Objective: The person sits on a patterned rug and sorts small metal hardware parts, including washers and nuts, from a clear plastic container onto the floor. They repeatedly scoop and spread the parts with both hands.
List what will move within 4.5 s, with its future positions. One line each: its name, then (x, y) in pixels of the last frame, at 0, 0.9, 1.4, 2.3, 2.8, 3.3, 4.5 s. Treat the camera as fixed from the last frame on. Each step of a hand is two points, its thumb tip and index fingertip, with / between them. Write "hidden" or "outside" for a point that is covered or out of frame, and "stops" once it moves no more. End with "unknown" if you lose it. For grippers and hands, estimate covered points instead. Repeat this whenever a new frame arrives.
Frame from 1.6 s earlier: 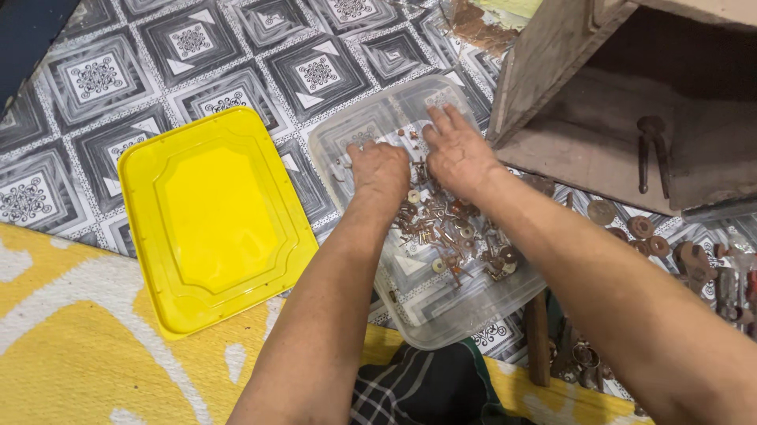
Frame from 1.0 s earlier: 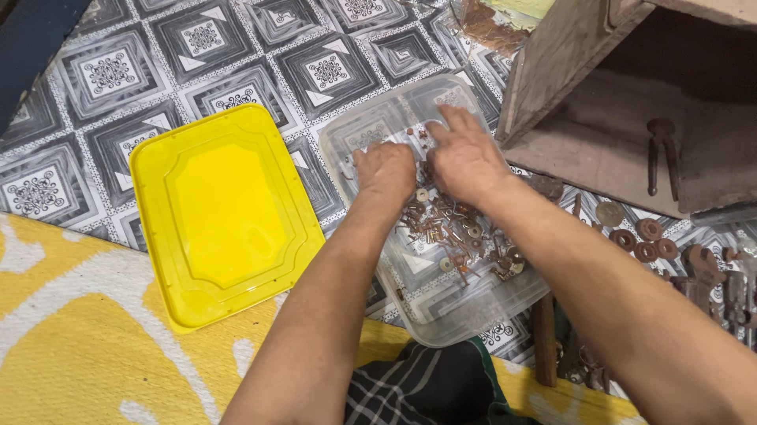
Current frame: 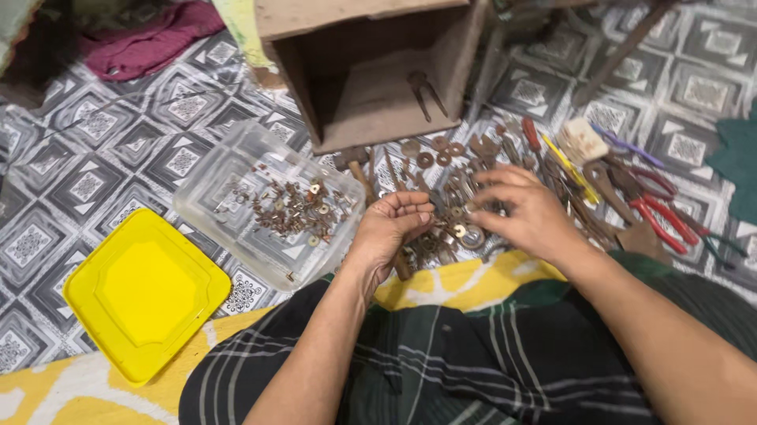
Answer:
left hand: (426, 214)/(426, 199) (430, 232)/(426, 216) (458, 254)/(455, 232) (277, 225)/(286, 208) (288, 248)/(293, 246) (297, 251)/(296, 246) (428, 237)/(426, 232)
right hand: (477, 219)/(477, 205) (466, 230)/(465, 218) (466, 233)/(463, 211) (411, 232)/(409, 210) (306, 219)/(305, 215) (312, 220)/(307, 214) (500, 204)/(502, 195)

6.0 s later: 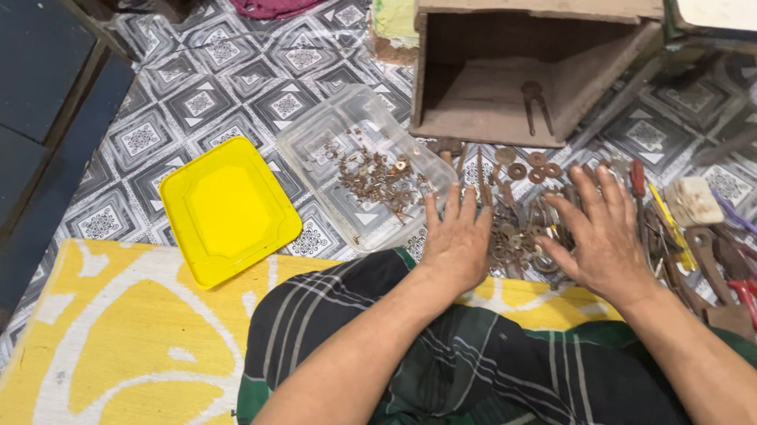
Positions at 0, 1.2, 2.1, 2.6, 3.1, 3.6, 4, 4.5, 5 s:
small brass washer: hidden hidden hidden hidden hidden (520, 190) (581, 229) hidden hidden
small dark metal washer: hidden hidden hidden hidden hidden (399, 136) (495, 229) hidden hidden
left hand: (480, 247)/(487, 202) (314, 152)/(320, 143) (313, 160)/(313, 156) (311, 162)/(312, 157) (311, 158)/(314, 152) (400, 139)/(391, 141) (490, 232)/(486, 229) (498, 238)/(494, 230) (489, 232)/(485, 227)
right hand: (540, 242)/(552, 195) (422, 205)/(420, 168) (379, 179)/(381, 164) (373, 173)/(377, 161) (370, 169)/(372, 168) (530, 195)/(517, 194) (589, 233)/(585, 230) (544, 233)/(545, 223) (520, 236)/(521, 227)

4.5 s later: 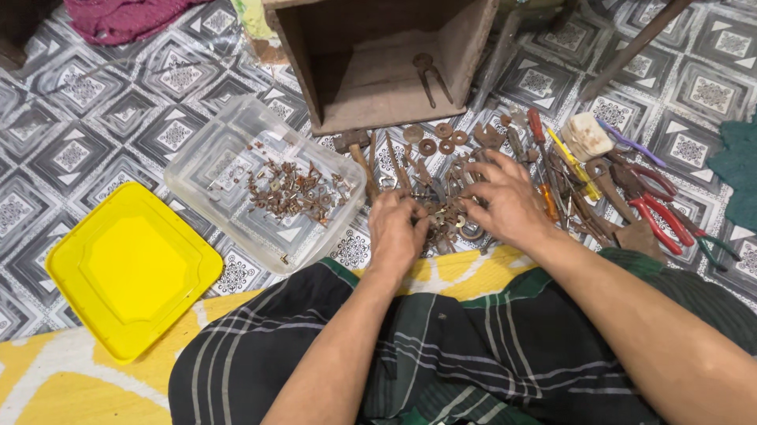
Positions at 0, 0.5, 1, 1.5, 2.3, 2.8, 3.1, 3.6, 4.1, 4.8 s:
left hand: (425, 222)/(419, 216) (418, 217)/(413, 213) (431, 218)/(427, 201) (431, 237)/(423, 186) (448, 258)/(439, 214) (313, 189)/(313, 130) (265, 180)/(268, 144) (287, 207)/(293, 197) (301, 213)/(305, 204) (307, 214)/(309, 204)
right hand: (467, 207)/(466, 197) (448, 213)/(448, 204) (446, 195)/(443, 179) (436, 210)/(432, 164) (454, 210)/(439, 168) (433, 210)/(433, 168) (408, 213)/(407, 170) (306, 195)/(293, 191) (332, 202)/(334, 195) (343, 201)/(347, 197)

